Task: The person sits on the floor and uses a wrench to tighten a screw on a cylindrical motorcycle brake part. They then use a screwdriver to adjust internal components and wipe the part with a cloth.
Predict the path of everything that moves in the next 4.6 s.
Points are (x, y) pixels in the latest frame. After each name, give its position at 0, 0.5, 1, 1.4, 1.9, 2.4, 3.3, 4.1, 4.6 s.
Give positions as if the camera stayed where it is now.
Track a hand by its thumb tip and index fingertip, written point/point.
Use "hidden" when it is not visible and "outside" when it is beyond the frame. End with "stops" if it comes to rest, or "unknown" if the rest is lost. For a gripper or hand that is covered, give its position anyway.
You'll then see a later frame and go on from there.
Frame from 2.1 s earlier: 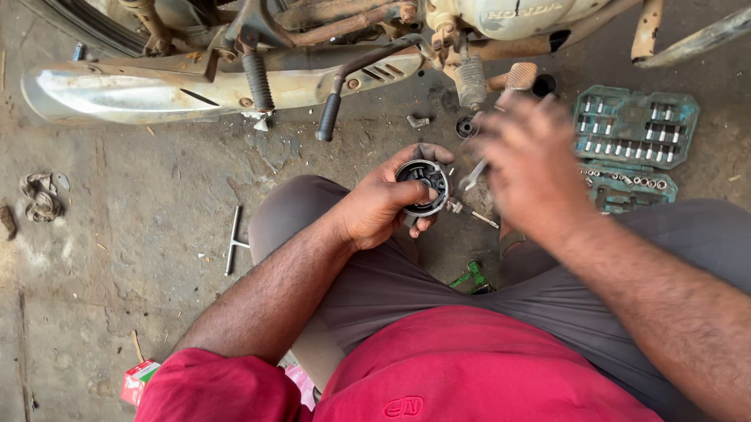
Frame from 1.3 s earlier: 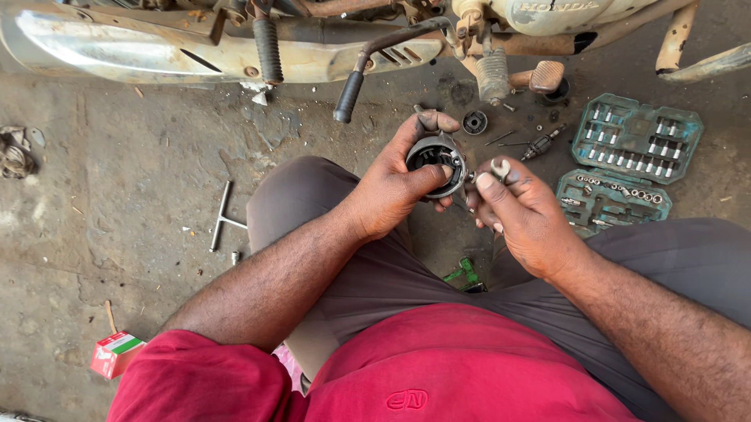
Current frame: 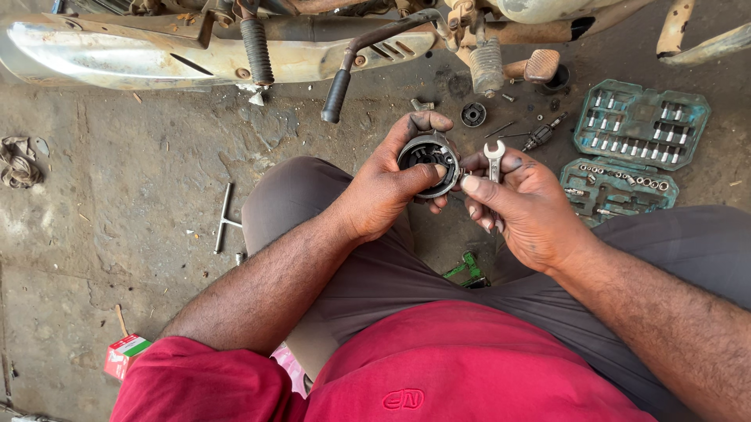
round metal motor housing: (428, 165) (426, 166) (428, 167) (429, 169) (430, 169) (429, 168) (360, 140) (408, 142) (388, 150)
small open-end wrench: (494, 168) (499, 170) (502, 173) (501, 180) (504, 186) (503, 187) hidden hidden hidden
small metal nut: (466, 176) (464, 177) (465, 177) (466, 179) (469, 179) (467, 179) hidden (413, 67) hidden
left hand: (441, 172)/(448, 126) (438, 172)/(447, 126) (441, 173)/(448, 126) (441, 178)/(448, 129) (441, 177)/(450, 128) (441, 176)/(450, 127) (372, 147)/(374, 86) (416, 154)/(433, 112) (396, 164)/(411, 121)
right hand: (472, 181)/(466, 168) (477, 177)/(466, 170) (475, 182)/(465, 169) (470, 188)/(467, 175) (467, 194)/(469, 171) (468, 195)/(471, 175) (491, 168)/(489, 162) (500, 99)/(508, 90) (425, 154)/(421, 145)

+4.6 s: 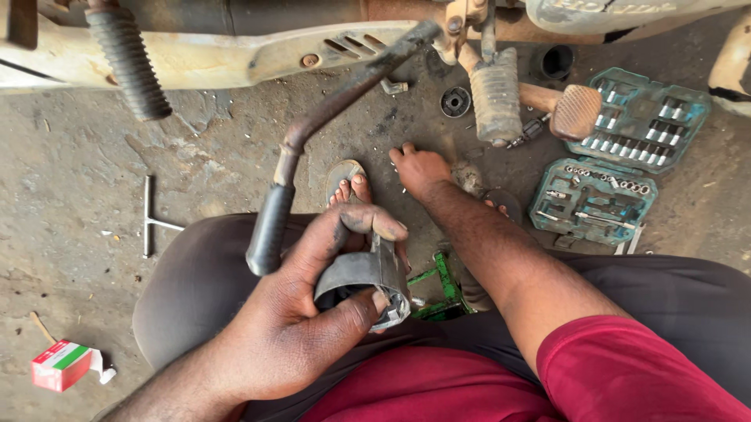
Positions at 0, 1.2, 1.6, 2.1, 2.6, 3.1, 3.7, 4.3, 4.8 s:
round metal motor housing: (364, 288) (430, 275) (518, 346) (502, 342) (483, 336) (464, 317) (429, 289) (421, 254) (401, 250)
small open-end wrench: hidden (495, 159) (649, 390) (612, 382) (591, 370) (582, 369) (584, 227) hidden hidden
left hand: (377, 309)/(398, 237) (452, 293)/(466, 204) (539, 367)/(565, 288) (522, 359)/(543, 286) (503, 353)/(524, 280) (482, 336)/(501, 258) (445, 305)/(454, 223) (440, 259)/(447, 189) (419, 263)/(430, 192)
right hand: (398, 163)/(392, 149) (479, 169)/(493, 135) (577, 389)/(589, 346) (552, 377)/(574, 373) (531, 361)/(561, 367) (516, 357)/(533, 349) (538, 251)/(548, 231) (495, 86)/(512, 71) (464, 147)/(473, 129)

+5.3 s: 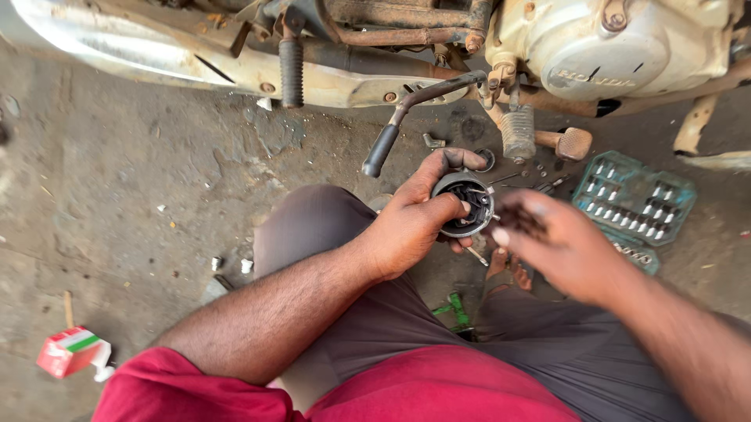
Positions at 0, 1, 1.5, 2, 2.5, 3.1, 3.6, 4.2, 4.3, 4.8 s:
round metal motor housing: (462, 205) (475, 229) (466, 225) (479, 227) (473, 220) (459, 219) (465, 221) (461, 220) (456, 218) (449, 218)
left hand: (461, 207)/(482, 164) (490, 261)/(500, 184) (489, 248)/(491, 204) (480, 257)/(491, 190) (475, 255)/(470, 186) (470, 250)/(455, 176) (470, 251)/(468, 176) (468, 257)/(472, 180) (478, 249)/(471, 178) (466, 239)/(473, 183)
right hand: (497, 235)/(487, 216) (521, 247)/(511, 245) (504, 251)/(509, 253) (516, 238)/(504, 236) (520, 236)/(511, 230) (510, 229)/(497, 222) (521, 224)/(507, 214) (516, 232)/(507, 229) (507, 235)/(505, 235) (491, 237)/(491, 241)

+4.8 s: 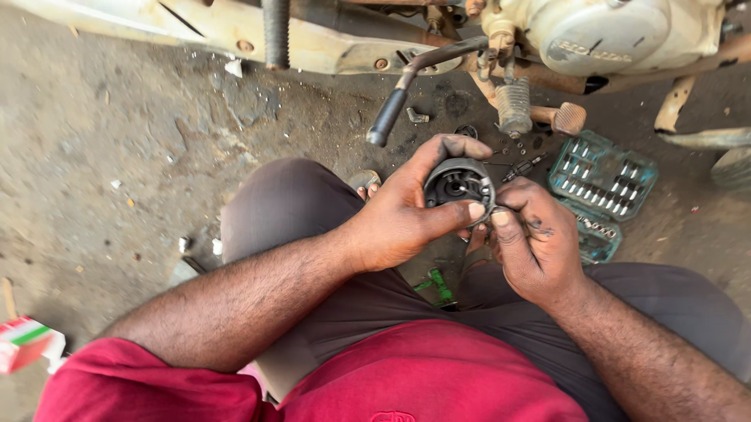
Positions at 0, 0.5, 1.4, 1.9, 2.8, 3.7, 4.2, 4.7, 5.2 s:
left hand: (477, 213)/(484, 155) (476, 216)/(477, 160) (475, 218)/(473, 166) (473, 209)/(472, 161) (465, 208)/(468, 165) (454, 208)/(465, 165) (464, 232)/(469, 161) (468, 229)/(467, 156) (474, 232)/(467, 156)
right hand: (499, 211)/(497, 216) (490, 217)/(496, 218) (484, 222)/(487, 223) (486, 215)/(488, 218) (483, 215)/(486, 213) (493, 208)/(490, 214) (507, 196)/(491, 188) (509, 196)/(495, 192) (512, 195)/(499, 188)

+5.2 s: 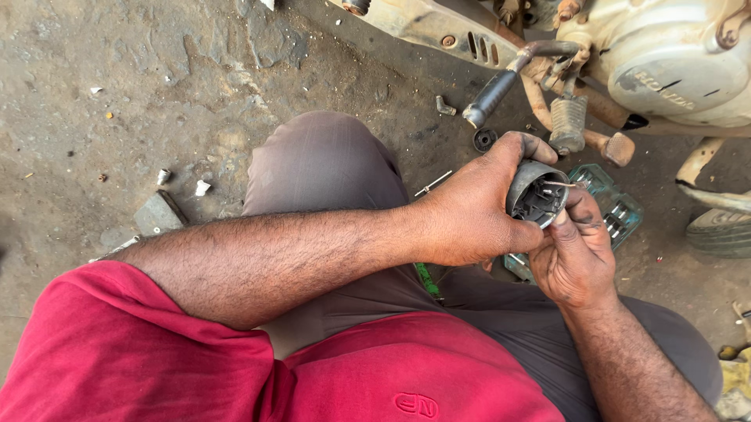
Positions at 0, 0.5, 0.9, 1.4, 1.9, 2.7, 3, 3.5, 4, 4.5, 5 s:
round metal motor housing: (537, 196) (546, 198) (538, 202) (537, 210) (534, 222) (542, 220) (541, 225) (538, 216) (540, 211) (542, 214) (538, 208)
left hand: (540, 239)/(544, 161) (549, 241)/(552, 160) (533, 232)/(544, 169) (548, 231)/(564, 180) (552, 242)/(561, 195) (544, 245)/(567, 190) (544, 255)/(565, 188) (537, 248)/(555, 180) (546, 253)/(556, 172) (550, 256)/(558, 175) (538, 245)/(548, 167)
right hand: (563, 210)/(551, 200) (576, 214)/(564, 203) (575, 219)/(562, 214) (577, 234)/(562, 234) (573, 255)/(561, 250) (569, 243)/(551, 235) (564, 243)/(553, 229) (569, 239)/(558, 222) (574, 237)/(569, 224) (577, 236)/(565, 216) (566, 230)/(564, 208)

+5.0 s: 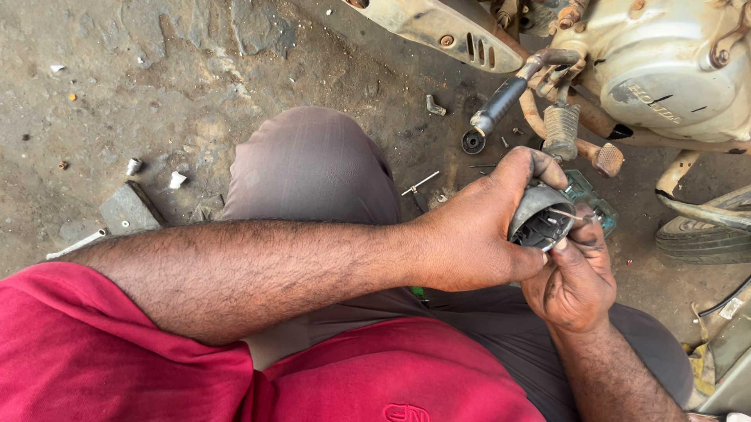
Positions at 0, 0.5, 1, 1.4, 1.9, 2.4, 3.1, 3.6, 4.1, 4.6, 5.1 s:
round metal motor housing: (541, 219) (544, 218) (544, 225) (540, 221) (541, 225) (543, 226) (539, 215) (518, 208) (496, 205) (540, 221) (477, 164)
left hand: (540, 257)/(553, 178) (547, 260)/(557, 177) (545, 262)/(557, 182) (539, 263)/(553, 182) (542, 266)/(556, 189) (546, 270)/(560, 189) (543, 255)/(554, 178) (546, 222)/(551, 171) (520, 220)/(524, 162) (537, 273)/(568, 176) (469, 204)/(475, 154)
right hand: (561, 240)/(560, 218) (566, 240)/(570, 224) (569, 247)/(566, 223) (562, 244)/(555, 222) (563, 250)/(554, 231) (573, 252)/(562, 238) (570, 240)/(561, 223) (545, 237)/(530, 240) (526, 232)/(503, 237) (540, 221)/(515, 231) outside

